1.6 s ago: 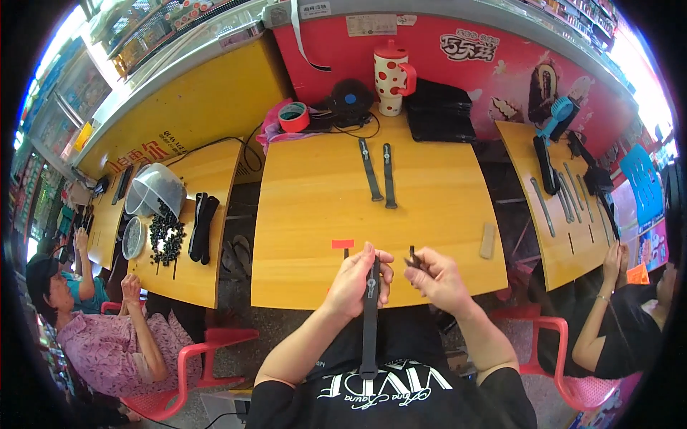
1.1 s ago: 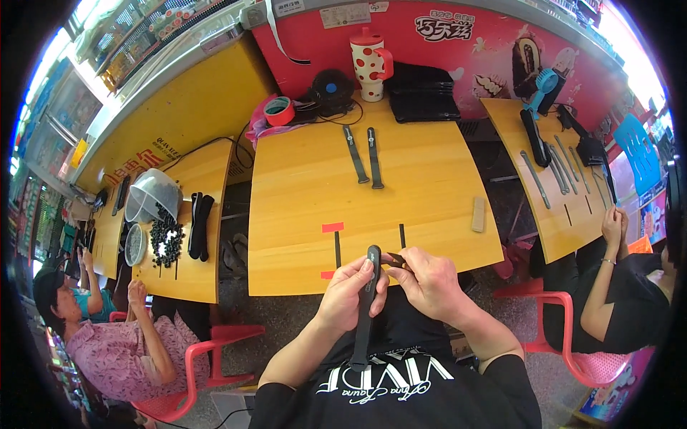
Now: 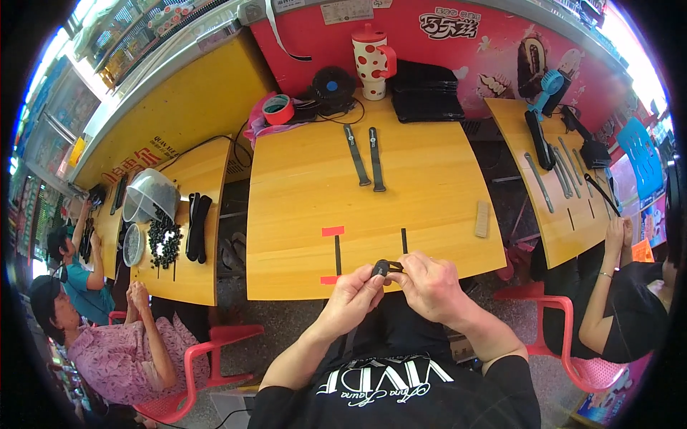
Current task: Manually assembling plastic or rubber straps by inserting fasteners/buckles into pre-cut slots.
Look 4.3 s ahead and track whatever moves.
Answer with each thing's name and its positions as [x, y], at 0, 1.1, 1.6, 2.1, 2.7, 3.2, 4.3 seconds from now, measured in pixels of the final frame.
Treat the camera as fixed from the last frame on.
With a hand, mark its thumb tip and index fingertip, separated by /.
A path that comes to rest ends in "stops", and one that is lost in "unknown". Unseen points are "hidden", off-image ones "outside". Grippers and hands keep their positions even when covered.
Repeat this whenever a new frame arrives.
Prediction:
stack of dark straps: [378, 272] [361, 303] [363, 304] [374, 271] [379, 270] [379, 269] [377, 309]
left hand: [380, 274]/[389, 280] [368, 268]/[387, 275] [372, 271]/[388, 277] [374, 276]/[385, 279] [379, 274]/[387, 280] [379, 273]/[387, 281] [371, 273]/[384, 272]
right hand: [394, 275]/[405, 271] [392, 276]/[403, 270] [392, 276]/[406, 273] [393, 277]/[406, 276] [396, 275]/[403, 272] [389, 273]/[401, 270] [393, 286]/[403, 284]

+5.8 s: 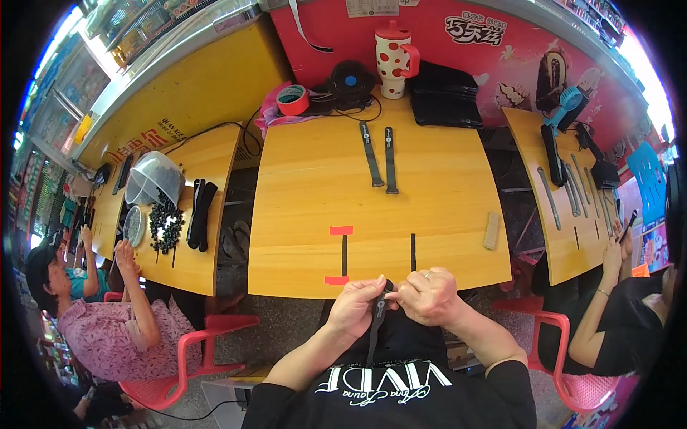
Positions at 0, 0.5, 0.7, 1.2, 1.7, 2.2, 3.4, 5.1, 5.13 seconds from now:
stack of dark straps: [377, 320] [322, 260] [267, 222] [353, 279] [334, 206] [335, 195] [269, 211] [362, 314] [362, 315]
dark strap with white logo: hidden [361, 342] [361, 331] [361, 301] [346, 164] [353, 149] [349, 157] [356, 158] [356, 158]
small thread snips: hidden hidden hidden hidden [423, 140] [370, 103] [314, 119] stops
small thin screwdriver: hidden hidden [472, 173] [472, 173] [472, 173] [472, 173] [472, 173] [387, 284] [389, 284]
left hand: [379, 276]/[394, 285] [288, 206]/[306, 209] [226, 188]/[240, 185] [382, 291]/[377, 287] [350, 150]/[346, 151] [348, 151]/[343, 150] [341, 185]/[353, 159] [372, 281]/[386, 270] [372, 282]/[386, 271]
right hand: [391, 295]/[411, 295] [378, 360]/[403, 349] [396, 394]/[415, 372] [393, 249]/[415, 250] [420, 154]/[426, 135] [383, 119]/[374, 105] [375, 171]/[377, 153] [396, 286]/[395, 285] [397, 286]/[397, 285]

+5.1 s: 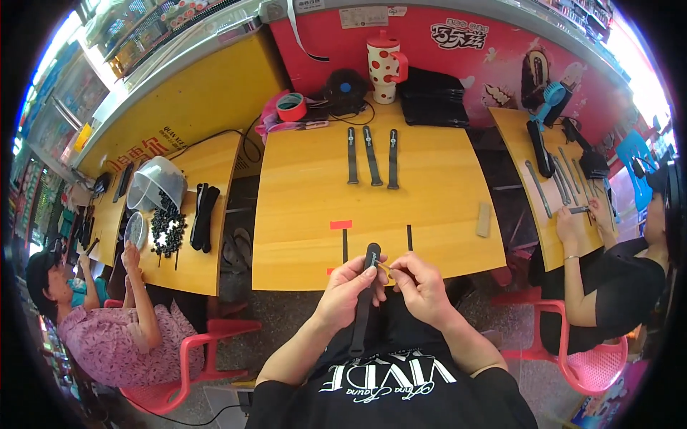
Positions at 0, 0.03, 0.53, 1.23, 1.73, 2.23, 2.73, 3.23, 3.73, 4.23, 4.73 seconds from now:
stack of dark straps: [364, 300] [364, 301] [365, 303] [366, 302] [370, 283] [375, 267] [381, 269] [379, 271] [371, 266] [372, 268] [371, 302]
left hand: [372, 267]/[384, 257] [372, 268]/[385, 258] [369, 264]/[385, 259] [370, 263]/[388, 265] [371, 264]/[385, 268] [378, 273]/[388, 276] [380, 274]/[384, 278] [370, 277]/[370, 270] [372, 271]/[381, 272] [373, 273]/[381, 274] [370, 271]/[389, 275]

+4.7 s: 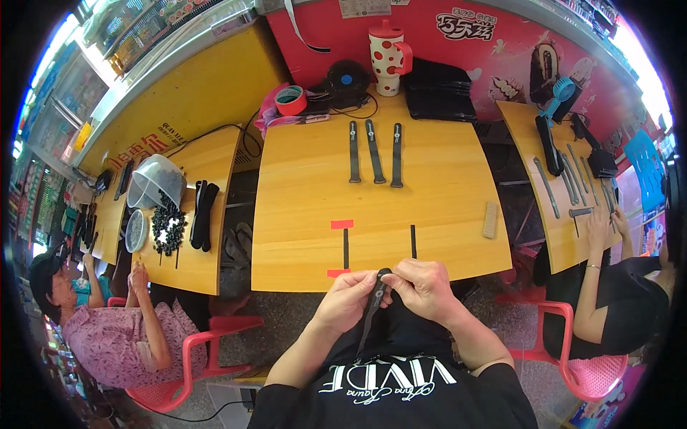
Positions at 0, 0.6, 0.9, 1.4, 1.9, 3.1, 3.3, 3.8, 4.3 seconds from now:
stack of dark straps: [371, 307] [377, 310] [374, 313] [376, 305] [376, 316] [307, 298] [288, 219] [298, 183] [289, 185]
dark strap with white logo: hidden hidden hidden hidden hidden [348, 274] [320, 193] [329, 162] [330, 156]
small thin screwdriver: hidden hidden hidden hidden hidden [407, 223] [425, 210] [430, 219] [427, 217]
left hand: [371, 275]/[390, 279] [377, 278]/[396, 279] [379, 278]/[394, 277] [366, 265]/[381, 266] [377, 283]/[392, 282] [344, 257]/[343, 261] [318, 179]/[313, 184] [330, 151]/[324, 154] [318, 137]/[313, 149]
right hand: [386, 277]/[401, 283] [391, 288]/[409, 290] [390, 289]/[411, 292] [382, 302]/[401, 304] [382, 296]/[400, 294] [393, 235]/[413, 238] [425, 215]/[435, 219] [431, 222]/[437, 223] [428, 219]/[435, 221]

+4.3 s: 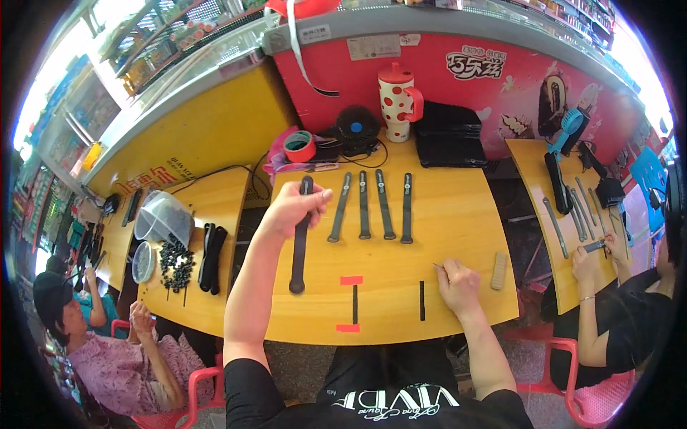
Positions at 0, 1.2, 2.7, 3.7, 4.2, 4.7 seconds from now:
stack of dark straps: [301, 238] [368, 366] [384, 330] [377, 317] [383, 329] [384, 358]
small thin screwdriver: [438, 266] [392, 336] hidden hidden hidden hidden
left hand: [330, 190]/[326, 201] [370, 329]/[388, 337] [384, 334]/[372, 340] [385, 318]/[379, 318] [389, 333]/[391, 325] [383, 330]/[396, 327]
right hand: [439, 268]/[446, 271] [406, 350]/[401, 339] [411, 343]/[393, 315] [390, 333]/[390, 308] [392, 329]/[408, 332] [398, 337]/[410, 336]

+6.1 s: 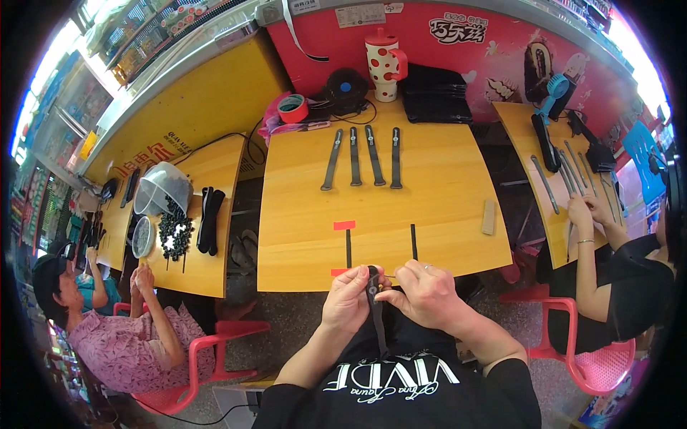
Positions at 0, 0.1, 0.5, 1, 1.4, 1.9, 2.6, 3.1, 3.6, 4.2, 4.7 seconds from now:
stack of dark straps: [377, 309] [381, 313] [380, 315] [314, 278] [228, 265] [324, 275] [285, 176] hidden hidden [268, 222] hidden
dark strap with white logo: hidden hidden hidden [344, 326] [361, 332] [344, 296] [312, 164] stops
small thin screwdriver: hidden hidden [448, 265] [430, 306] [415, 283] [395, 255] [422, 231] [426, 227] hidden hidden hidden
left hand: [362, 269]/[378, 272] [369, 273]/[383, 275] [375, 277]/[386, 280] [283, 236]/[296, 242] [191, 235]/[199, 235] [344, 278]/[342, 280] [314, 154]/[307, 157] [316, 185]/[311, 170] [320, 190]/[318, 175] stops
right hand: [382, 295]/[405, 286] [381, 293]/[404, 281] [385, 293]/[405, 282] [369, 350]/[397, 340] [395, 335]/[427, 326] [382, 267]/[410, 262] [425, 232]/[439, 238] [424, 228]/[436, 233] [328, 199]/[331, 186] [333, 185]/[329, 180] [343, 185]/[342, 183]

